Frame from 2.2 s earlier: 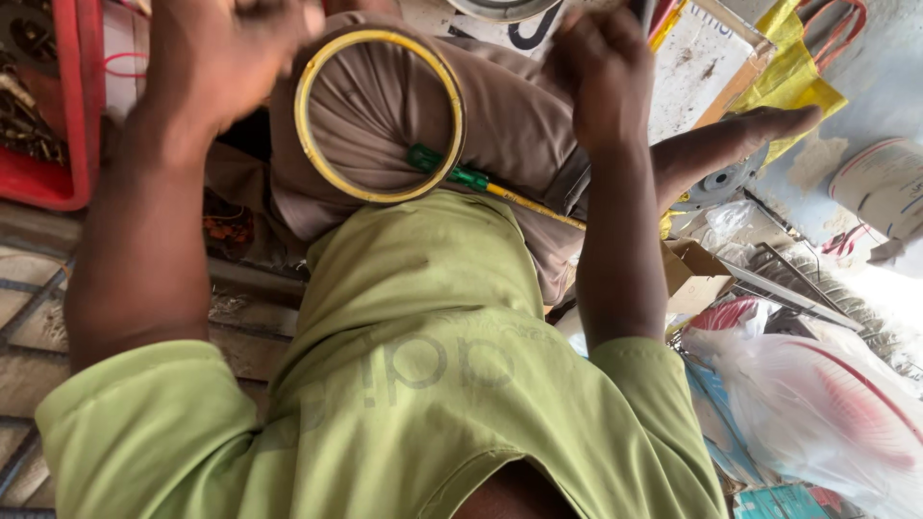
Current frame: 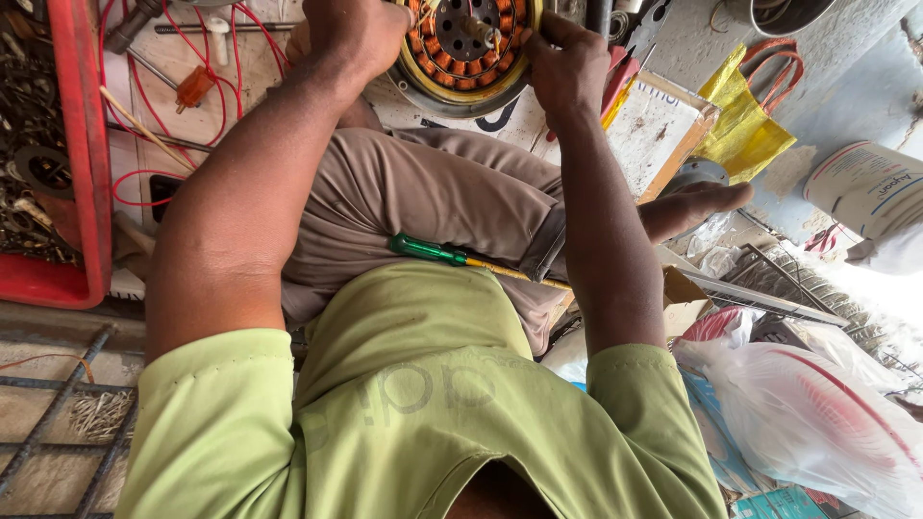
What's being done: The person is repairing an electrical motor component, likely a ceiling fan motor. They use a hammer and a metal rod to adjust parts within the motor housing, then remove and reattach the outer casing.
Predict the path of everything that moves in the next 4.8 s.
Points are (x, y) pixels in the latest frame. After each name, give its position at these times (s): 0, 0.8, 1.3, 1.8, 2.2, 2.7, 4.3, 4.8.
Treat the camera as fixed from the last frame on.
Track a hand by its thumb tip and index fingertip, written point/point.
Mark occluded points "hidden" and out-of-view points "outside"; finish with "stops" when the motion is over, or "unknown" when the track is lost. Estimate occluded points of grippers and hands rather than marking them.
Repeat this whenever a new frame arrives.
yellow ring: (467, 35) (467, 15) (469, 20) (462, 16) (467, 4) stops
fan motor with copper coils in housing: (467, 37) (466, 19) (468, 24) (462, 19) (465, 4) stops
hammer with dark metal handle: (598, 20) (598, 20) (598, 20) (595, 64) (589, 61) (627, 172) (666, 226) (669, 229)
right hand: (530, 32)/(536, 13) (535, 37)/(553, 15) (535, 41)/(537, 35) (608, 75)/(614, 71) (581, 88)/(603, 74) (654, 90)/(669, 90) (707, 195)/(711, 189) (707, 199)/(713, 186)

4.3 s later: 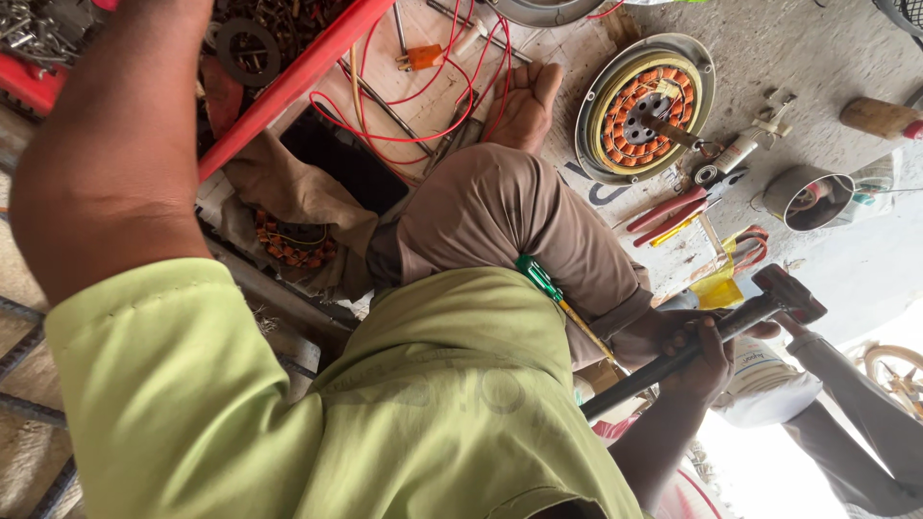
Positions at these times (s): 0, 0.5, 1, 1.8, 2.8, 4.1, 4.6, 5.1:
hammer with dark metal handle: (710, 336) (708, 339) (697, 345) (695, 341) (698, 337) (696, 212) (664, 175) (679, 191)
right hand: (709, 323)/(711, 319) (707, 326)/(712, 318) (695, 330)/(699, 322) (673, 325)/(675, 321) (662, 314)/(664, 312) (653, 155)/(683, 159) (653, 110)/(655, 120) (648, 130)/(673, 125)

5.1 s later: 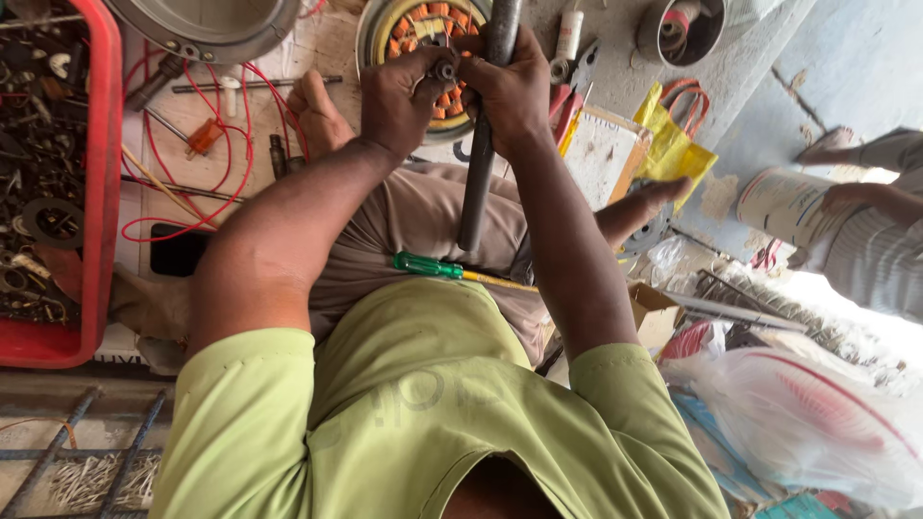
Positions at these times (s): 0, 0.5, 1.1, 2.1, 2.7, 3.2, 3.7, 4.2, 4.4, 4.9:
yellow ring: (430, 61) (430, 61) (430, 61) (430, 61) (430, 61) (430, 61) (449, 86) (437, 99) (440, 96) (441, 78)
fan motor with copper coils in housing: (427, 61) (427, 61) (427, 61) (427, 61) (427, 61) (427, 61) (450, 87) (438, 101) (440, 98) (441, 79)
hammer with dark metal handle: (489, 108) (539, 137) (570, 178) (578, 239) (571, 245) (599, 98) (561, 117) (552, 126) (552, 124) (571, 92)
short metal rod: (444, 71) (450, 65) (451, 61) hidden (260, 92) hidden hidden hidden hidden hidden
right hand: (460, 64)/(481, 45) (547, 71)/(538, 72) (593, 171)/(573, 149) (588, 210)/(575, 203) (554, 235)/(562, 190) (583, 58)/(581, 42) (545, 112)/(556, 74) (530, 113)/(541, 91) (529, 110)/(541, 77) (557, 102)/(560, 76)

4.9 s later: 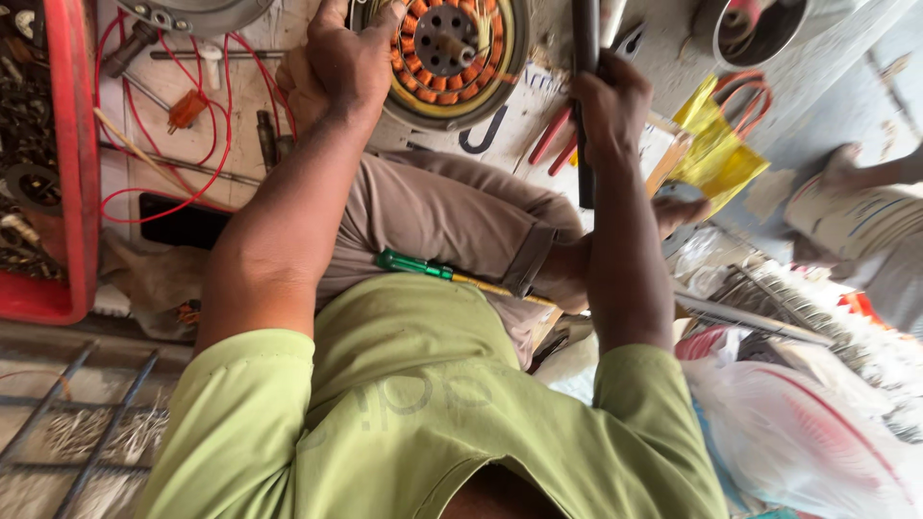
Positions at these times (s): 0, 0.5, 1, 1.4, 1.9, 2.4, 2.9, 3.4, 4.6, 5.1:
yellow ring: (446, 48) (453, 40) (454, 48) (464, 44) (466, 55) (442, 121) stops
fan motor with copper coils in housing: (446, 49) (448, 41) (450, 50) (460, 47) (462, 60) (437, 129) (438, 131) (442, 130) stops
hammer with dark metal handle: (586, 87) (550, 67) (524, 70) (584, 64) (563, 75) (543, 187) stops
left hand: (399, 5)/outside (399, 11)/outside outside/(396, 2) (402, 12)/(391, 14) (436, 65)/(420, 58) (447, 158)/(432, 146) (449, 158)/(416, 144) (457, 160)/(424, 148) stops
right hand: (578, 87)/(588, 53) (559, 70)/(545, 95) (541, 70)/(526, 96) (581, 49)/(576, 72) (557, 82)/(572, 64) (480, 77)/(474, 67) (474, 64)/(480, 74) (486, 12)/(495, 57) (508, 82)/(523, 36) (545, 73)/(557, 36)

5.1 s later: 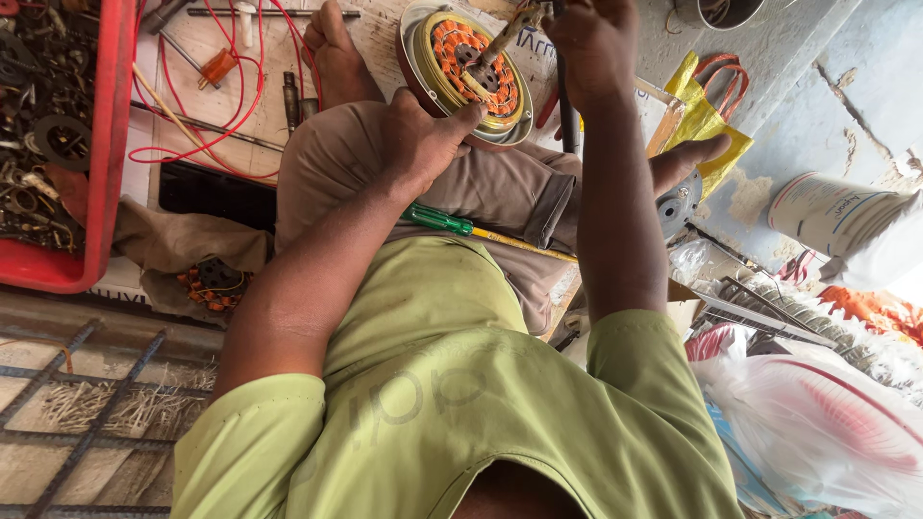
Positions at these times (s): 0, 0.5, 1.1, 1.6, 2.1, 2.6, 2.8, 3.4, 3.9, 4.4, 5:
yellow ring: (470, 72) (471, 71) (471, 71) (470, 70) (471, 71) (452, 74) (447, 71) outside (427, 5) (429, 6) outside
fan motor with copper coils in housing: (467, 75) (468, 74) (468, 73) (467, 73) (469, 74) (447, 76) (441, 72) outside (422, 3) (424, 4) outside
round maroon motor cover with grey inside: hidden hidden hidden hidden hidden outside outside outside outside outside (578, 119)
left hand: (480, 104)/(445, 101) (479, 102)/(445, 98) (480, 104)/(449, 98) (479, 103)/(443, 101) (479, 100)/(451, 94) (432, 66)/(437, 67) (416, 49)/(398, 28) (415, 22)/(428, 29) outside outside (317, 40)/outside
right hand: (558, 22)/outside (517, 16)/outside outside outside outside outside (509, 17)/(498, 12) (434, 84)/(445, 78) (449, 66)/(445, 69) (454, 69)/(450, 75) (428, 176)/(451, 127)

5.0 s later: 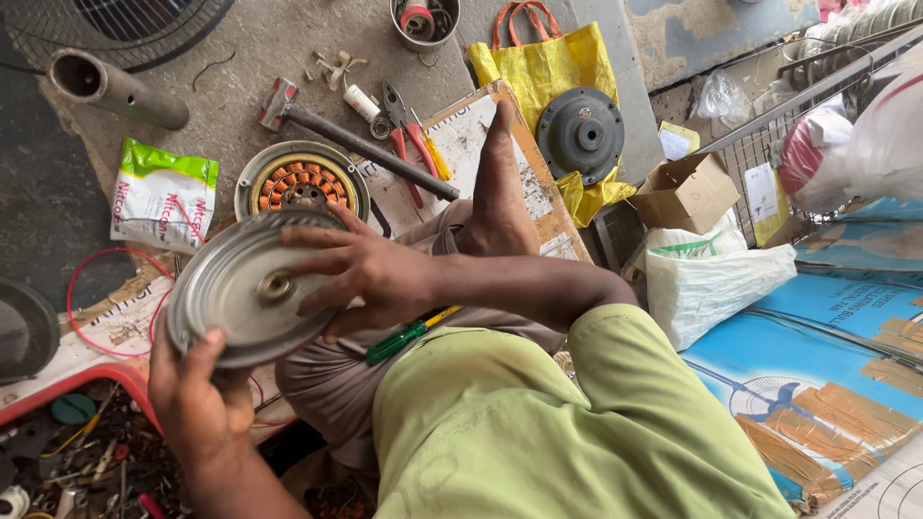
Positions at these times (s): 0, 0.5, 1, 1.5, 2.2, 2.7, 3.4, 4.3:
round maroon motor cover with grey inside: (264, 287) (362, 141) (369, 127) (337, 157) (338, 156) (330, 170) (294, 201) (309, 200)
left hand: (209, 335)/(188, 295) (194, 273)/(179, 252) (303, 194)/(291, 174) (328, 184)/(319, 172) (327, 168)/(326, 164) (315, 162)/(323, 158) (243, 234)/(245, 220) (267, 230)/(273, 231)
right hand: (333, 337)/(293, 312) (496, 87)/(478, 70) (403, 149)/(386, 162) (369, 187)/(360, 197) (367, 183)/(357, 193) (364, 184)/(357, 186) (365, 145)/(356, 131) (370, 146)/(370, 122)

